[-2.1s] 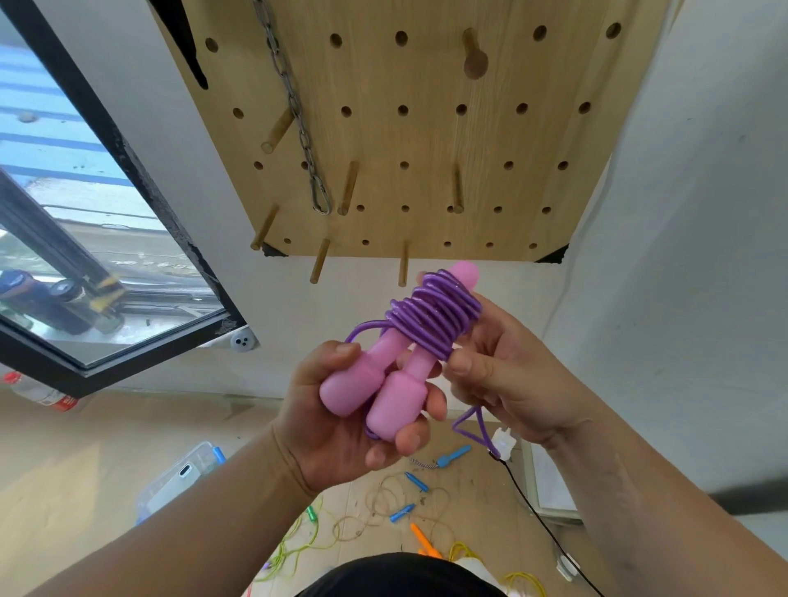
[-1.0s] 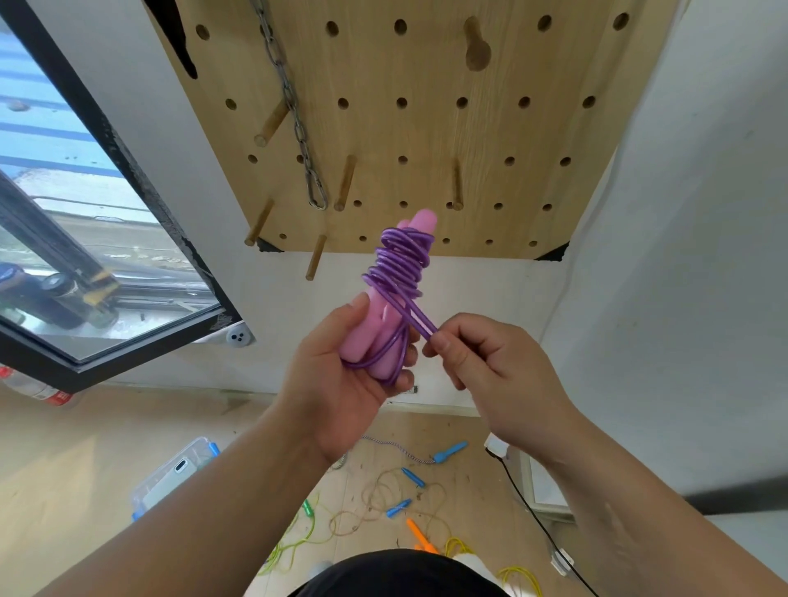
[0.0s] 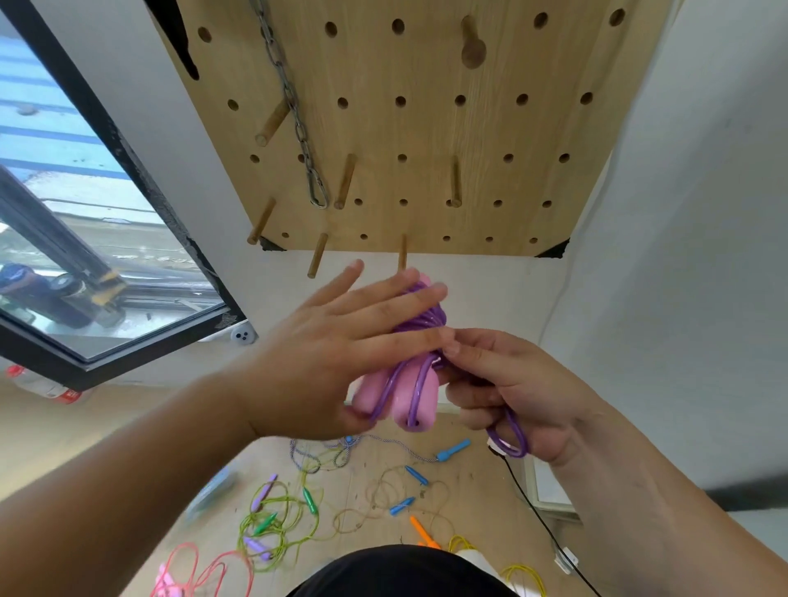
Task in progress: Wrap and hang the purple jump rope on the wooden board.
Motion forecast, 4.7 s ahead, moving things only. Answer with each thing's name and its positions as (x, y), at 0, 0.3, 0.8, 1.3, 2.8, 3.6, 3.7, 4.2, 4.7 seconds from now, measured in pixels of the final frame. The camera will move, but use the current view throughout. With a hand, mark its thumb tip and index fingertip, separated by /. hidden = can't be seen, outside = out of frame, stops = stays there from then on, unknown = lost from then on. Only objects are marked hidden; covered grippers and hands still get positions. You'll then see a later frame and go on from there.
purple jump rope with pink handles: (404, 357) (406, 333) (396, 451) (420, 466) (409, 402) (416, 408) (418, 411) (421, 416) (415, 418)
left hand: (386, 406)/(443, 324) (438, 359)/(415, 348) (422, 374)/(398, 427) (434, 434)/(389, 458) (400, 356)/(374, 411) (409, 336)/(431, 367) (424, 348)/(434, 363) (431, 357)/(429, 377) (418, 351)/(416, 382)
right hand: (444, 345)/(430, 356) (421, 346)/(418, 390) (421, 414)/(428, 423) (423, 408)/(426, 403) (447, 355)/(442, 352) (447, 358)/(446, 348) (451, 359)/(449, 348) (445, 365)/(446, 362) (418, 399)/(427, 342)

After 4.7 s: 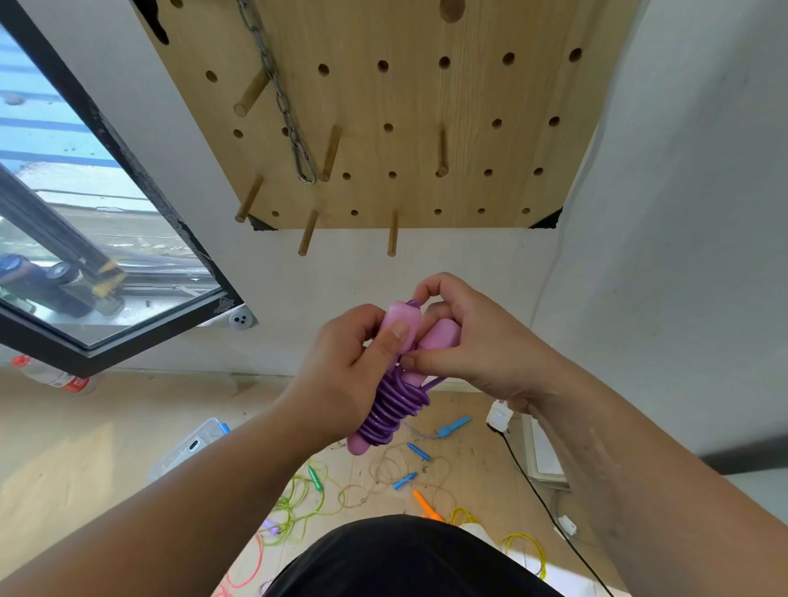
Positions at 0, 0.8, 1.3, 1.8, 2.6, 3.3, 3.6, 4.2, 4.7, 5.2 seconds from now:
purple jump rope with pink handles: (400, 382) (383, 307) (316, 250) (239, 94) outside outside outside outside outside outside
left hand: (401, 316)/(400, 347) (351, 266)/(386, 261) (302, 202)/(311, 216) (244, 44)/(244, 53) outside outside outside outside (284, 3)/outside (318, 238)/(298, 219)
right hand: (403, 364)/(411, 308) (413, 275)/(412, 284) (315, 211)/(299, 213) (257, 54)/(241, 65) outside outside outside outside outside (379, 226)/(380, 216)

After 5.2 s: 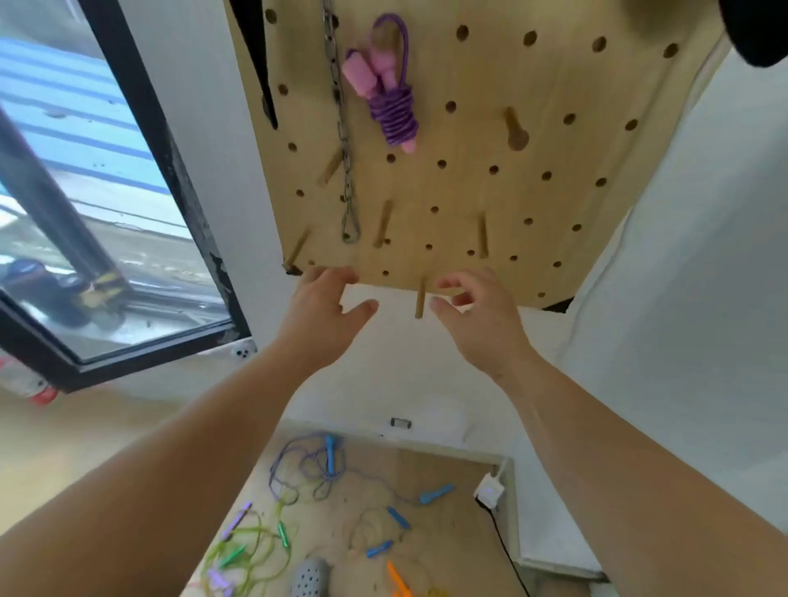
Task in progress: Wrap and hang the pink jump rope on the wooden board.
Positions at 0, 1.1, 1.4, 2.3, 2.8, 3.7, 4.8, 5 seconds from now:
pink jump rope with black and yellow handles: hidden outside outside outside outside (113, 470) (368, 461) (355, 452)
right hand: (432, 295)/(434, 286) outside outside outside outside (142, 491)/(145, 445) (399, 461)/(406, 448) (362, 425)/(370, 433)

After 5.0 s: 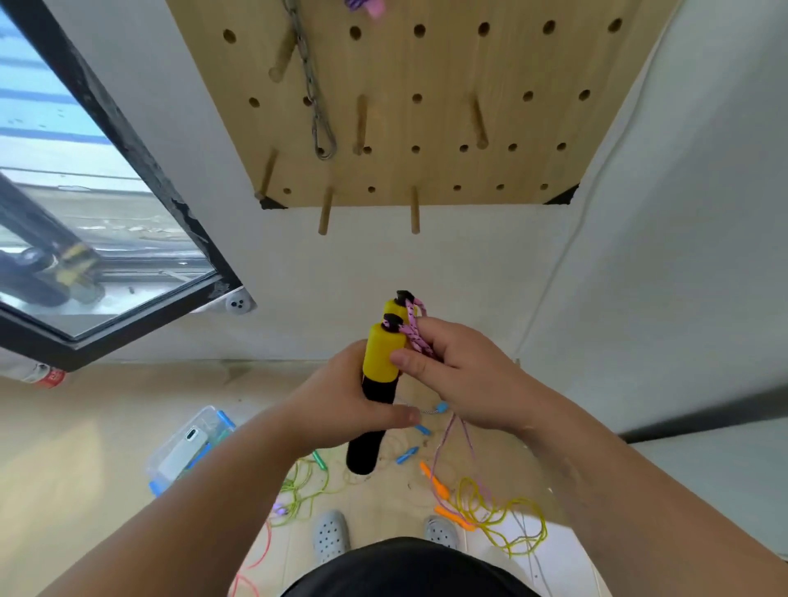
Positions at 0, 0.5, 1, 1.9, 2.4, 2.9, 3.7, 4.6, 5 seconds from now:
pink jump rope with black and yellow handles: (380, 379) (248, 332) (250, 351) (366, 302) (358, 305) (334, 303) (306, 285) stops
left hand: (415, 417)/(413, 372) (264, 375)/(260, 334) (244, 396)/(270, 353) (395, 274)/(401, 278) (376, 259)/(391, 268) (363, 276)/(364, 266) (334, 269)/(331, 250) (328, 274)/(314, 250) (335, 276)/(336, 262)
right hand: (385, 351)/(392, 358) (289, 319)/(284, 323) (315, 327)/(309, 342) (386, 315)/(395, 322) (371, 329)/(383, 331) (354, 316)/(358, 315) (352, 310)/(333, 296) (327, 325)/(331, 262) (332, 333)/(342, 256)

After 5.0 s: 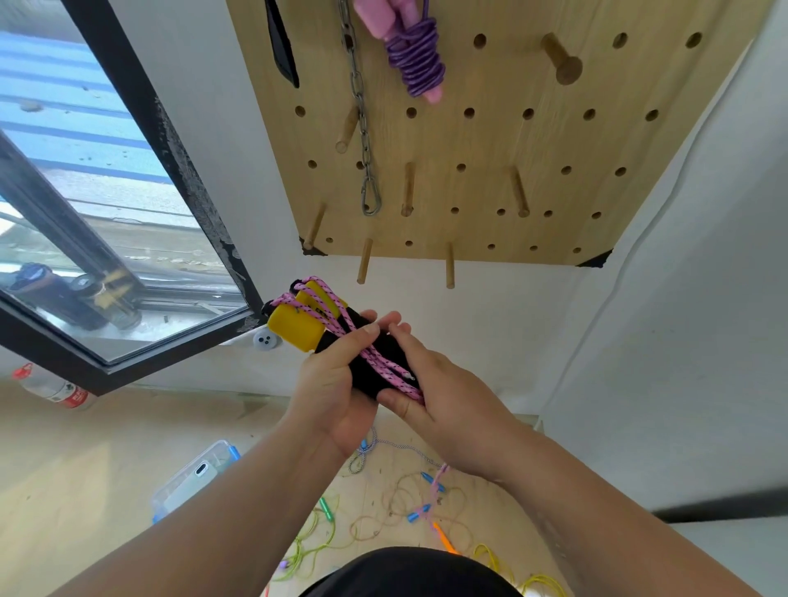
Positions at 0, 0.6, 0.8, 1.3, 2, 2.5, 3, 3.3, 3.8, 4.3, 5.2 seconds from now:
pink jump rope with black and yellow handles: (348, 343) (354, 335) (357, 341) (380, 387) (412, 389) (412, 385) (413, 385) (411, 379) (421, 405) (401, 421) (418, 409)
left hand: (380, 332)/(382, 318) (388, 335)/(390, 313) (398, 335)/(395, 314) (392, 418)/(370, 328) (403, 409)/(399, 373) (426, 399)/(418, 360) (409, 401)/(407, 368) (411, 403)/(408, 370) (428, 429)/(432, 390) (395, 427)/(401, 398) (439, 439)/(429, 402)
right hand: (376, 390)/(389, 313) (373, 400)/(387, 313) (390, 399)/(401, 344) (437, 416)/(437, 386) (449, 397)/(446, 371) (443, 407)/(441, 369) (456, 376)/(485, 400) (477, 390)/(495, 410) (485, 385)/(499, 401) (457, 390)/(495, 391) (470, 411)/(481, 449)

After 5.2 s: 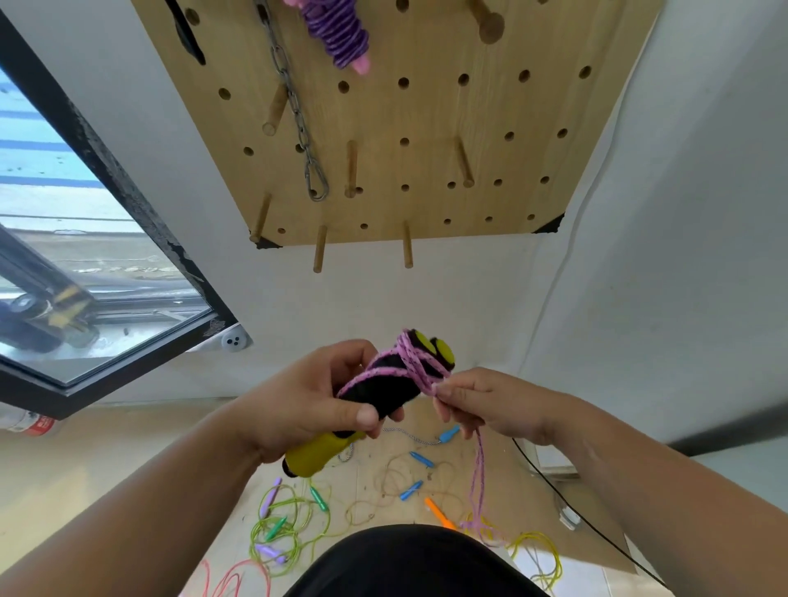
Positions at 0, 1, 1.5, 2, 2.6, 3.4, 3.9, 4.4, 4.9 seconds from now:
pink jump rope with black and yellow handles: (376, 391) (360, 348) (389, 430) (359, 377) (385, 379) (363, 360) (385, 418) (359, 354) (292, 313)
left hand: (388, 419)/(387, 383) (389, 364)/(362, 354) (402, 470)/(397, 427) (385, 403)/(361, 376) (401, 367)/(415, 360) (359, 341)/(410, 347) (391, 440)/(393, 409) (378, 369)/(364, 354) (311, 308)/(289, 279)
right hand: (431, 387)/(445, 423) (443, 354)/(443, 370) (430, 387)/(451, 392) (398, 358)/(398, 372) (435, 346)/(426, 344) (449, 343)/(449, 343) (408, 346)/(414, 346) (399, 353)/(388, 360) (464, 344)/(446, 346)

